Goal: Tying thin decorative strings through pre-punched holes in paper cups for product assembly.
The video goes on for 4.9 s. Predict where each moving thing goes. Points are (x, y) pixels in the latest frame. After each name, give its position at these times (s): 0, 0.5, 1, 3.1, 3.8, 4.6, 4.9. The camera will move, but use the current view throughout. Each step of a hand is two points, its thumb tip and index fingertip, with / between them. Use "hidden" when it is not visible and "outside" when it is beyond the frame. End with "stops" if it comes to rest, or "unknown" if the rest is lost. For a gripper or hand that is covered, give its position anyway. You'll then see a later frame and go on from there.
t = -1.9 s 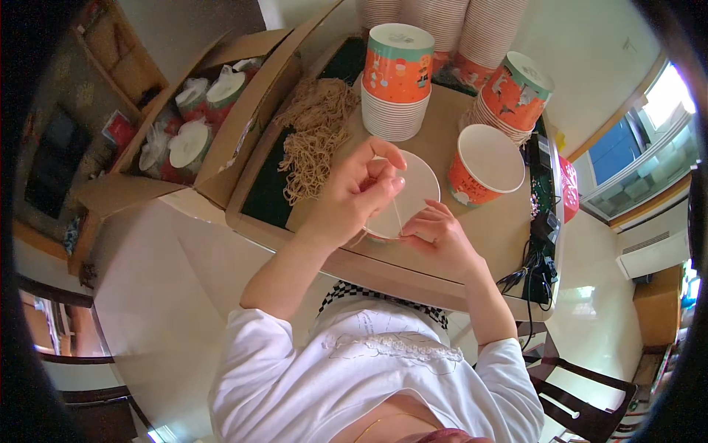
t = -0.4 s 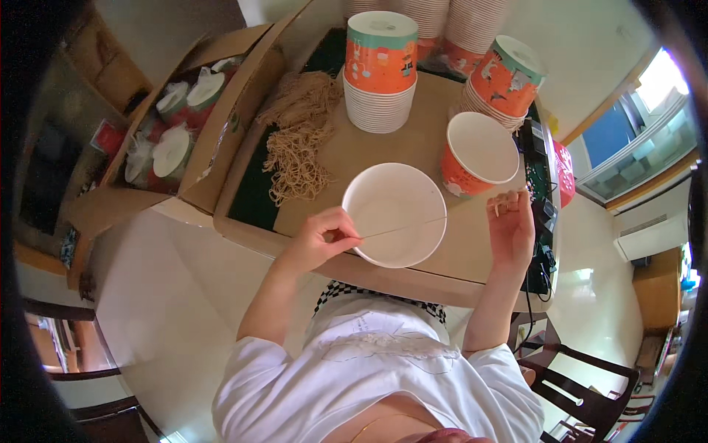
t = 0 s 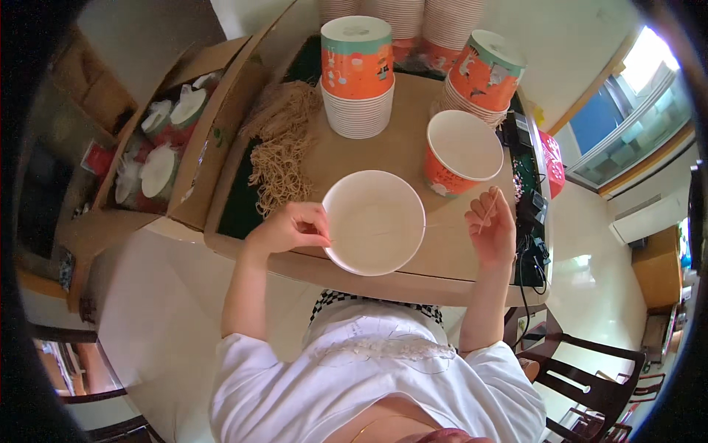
orange paper cup with white interior: (373, 223) (366, 209) (366, 188) (368, 197) (385, 198) (371, 201) (362, 199)
thin tan string: (413, 233) (425, 222) (408, 234) (412, 210) (416, 227) (415, 219) (403, 220)
left hand: (326, 246)/(324, 241) (315, 222)/(314, 217) (391, 213)/(387, 186) (397, 221)/(401, 197) (412, 228)/(413, 223) (407, 230)/(402, 216) (392, 230)/(395, 219)
right hand: (501, 191)/(497, 198) (509, 198)/(504, 200) (441, 203)/(438, 202) (417, 214)/(413, 217) (417, 231)/(412, 232) (418, 221)/(420, 219) (405, 225)/(408, 220)

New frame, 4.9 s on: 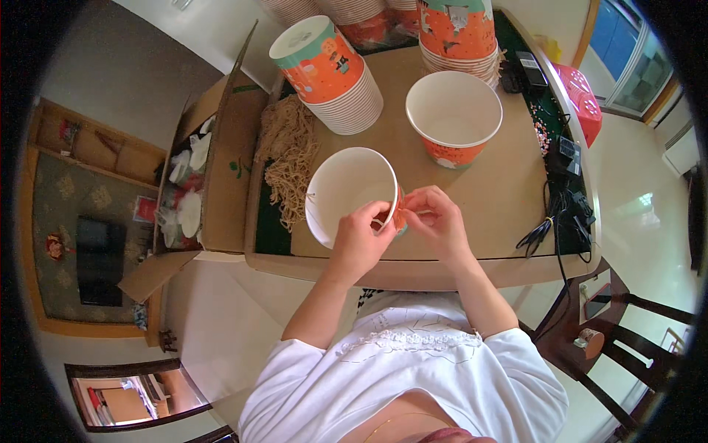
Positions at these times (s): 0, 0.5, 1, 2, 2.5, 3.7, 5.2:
orange paper cup with white interior: (354, 198) (355, 198) (363, 197) (368, 205) (368, 203) (360, 203) (354, 204)
thin tan string: (403, 208) (402, 206) (414, 207) (403, 196) (413, 197) (405, 195) (402, 195)
left hand: (392, 221)/(394, 209) (396, 223)/(396, 201) (401, 209)/(406, 206) (397, 193)/(395, 195) (410, 218)/(410, 211) (395, 199)/(403, 201) (391, 194)/(399, 199)
right hand: (405, 213)/(407, 207) (404, 211)/(407, 204) (416, 208)/(416, 202) (409, 200)/(411, 196) (413, 185)/(414, 188) (410, 201)/(405, 194) (409, 204)/(404, 195)

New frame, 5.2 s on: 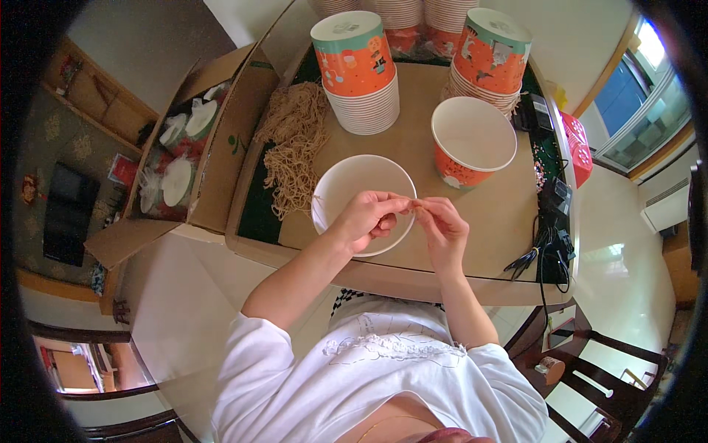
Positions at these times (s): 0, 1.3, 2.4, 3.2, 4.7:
orange paper cup with white interior: (364, 204) (359, 204) (354, 206) (352, 206) (344, 207)
thin tan string: (414, 204) (412, 209) (408, 208) (411, 207) (391, 191)
left hand: (404, 201)/(410, 207) (404, 210)/(407, 211) (404, 211)/(407, 211) (399, 210)/(398, 210) (389, 212)/(385, 212)
right hand: (418, 213)/(416, 204) (418, 213)/(414, 207) (415, 215)/(410, 206) (426, 208)/(423, 204) (403, 185)/(401, 182)

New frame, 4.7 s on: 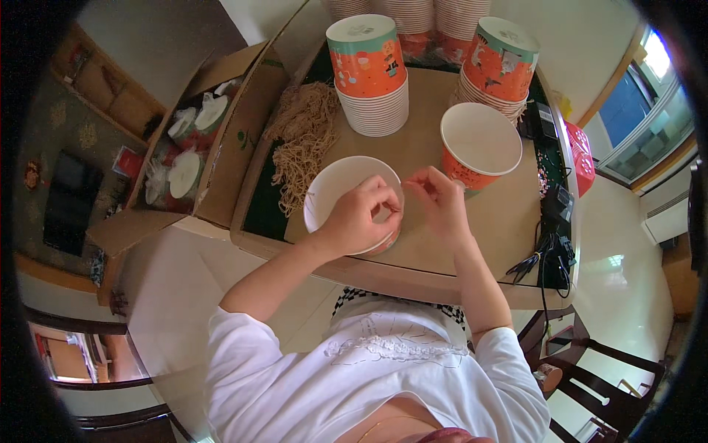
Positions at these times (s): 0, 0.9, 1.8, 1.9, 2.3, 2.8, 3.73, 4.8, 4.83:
thin tan string: (400, 190) (401, 201) (385, 208) (384, 209) (379, 210) stops
left hand: (398, 211)/(394, 211) (393, 202)/(401, 203) (374, 211)/(373, 207) (372, 211)/(371, 207) (365, 211)/(364, 207) (367, 212)/(366, 207) (376, 213)/(376, 205) (370, 212)/(368, 205) (370, 211)/(368, 204)
right hand: (412, 185)/(410, 183) (406, 205)/(407, 203) (387, 219)/(388, 206) (387, 219)/(389, 206) (388, 219)/(391, 209) (385, 217)/(389, 211) (390, 213)/(390, 210) (385, 215)/(390, 211) (385, 215)/(390, 211)

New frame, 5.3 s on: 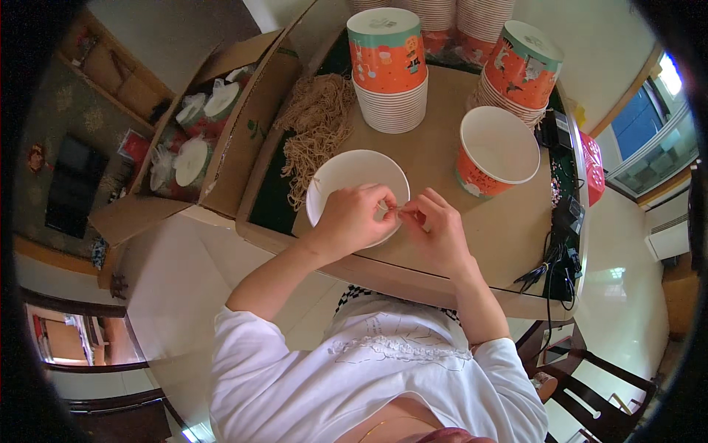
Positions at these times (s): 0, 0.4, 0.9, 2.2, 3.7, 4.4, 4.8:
orange paper cup with white interior: (358, 198) (368, 199) (368, 201) (373, 204) stops
thin tan string: (398, 209) (409, 208) stops
left hand: (392, 213)/(390, 205) (399, 212)/(399, 206) (399, 213)/(397, 209) (417, 228)/(422, 195) (406, 214)/(409, 206) (405, 214)/(401, 213) (404, 211)/(404, 211)

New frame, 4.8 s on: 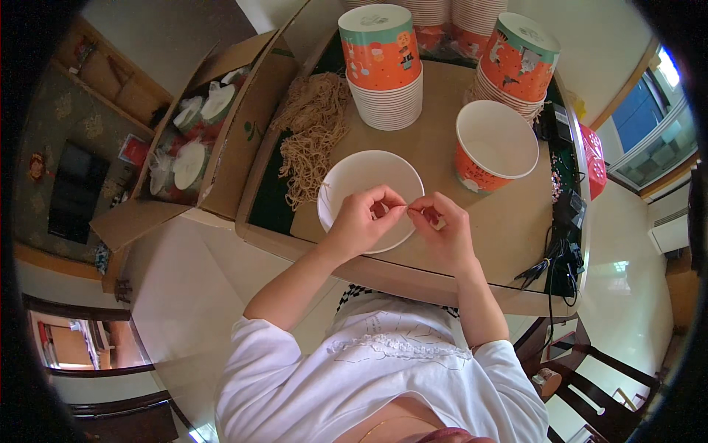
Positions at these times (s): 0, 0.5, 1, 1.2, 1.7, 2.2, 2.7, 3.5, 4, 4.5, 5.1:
orange paper cup with white interior: (371, 200) (372, 200) (371, 200) (370, 200) (385, 198) stops
thin tan string: (408, 207) (407, 209) (407, 209) (406, 209) (413, 211) (419, 219) (422, 222) (426, 221) (426, 229) (435, 216) (436, 197)
left hand: (401, 208)/(400, 208) (399, 205)/(399, 208) (402, 208)/(401, 208) (401, 208)/(398, 209) (400, 210)/(399, 201) (412, 229)/(409, 226) (415, 223)/(412, 221) (420, 221)/(418, 217) (415, 224)/(414, 220) (410, 223)/(410, 221) (411, 223)/(407, 216)
right hand: (412, 216)/(415, 210) (413, 216)/(416, 206) (413, 216)/(415, 210) (412, 216)/(414, 212) (420, 217)/(421, 213) (423, 221)/(425, 217) (427, 228)/(428, 224) (431, 225)/(434, 220) (438, 218)/(442, 214) (473, 212)/(475, 211) (451, 198)/(455, 193)

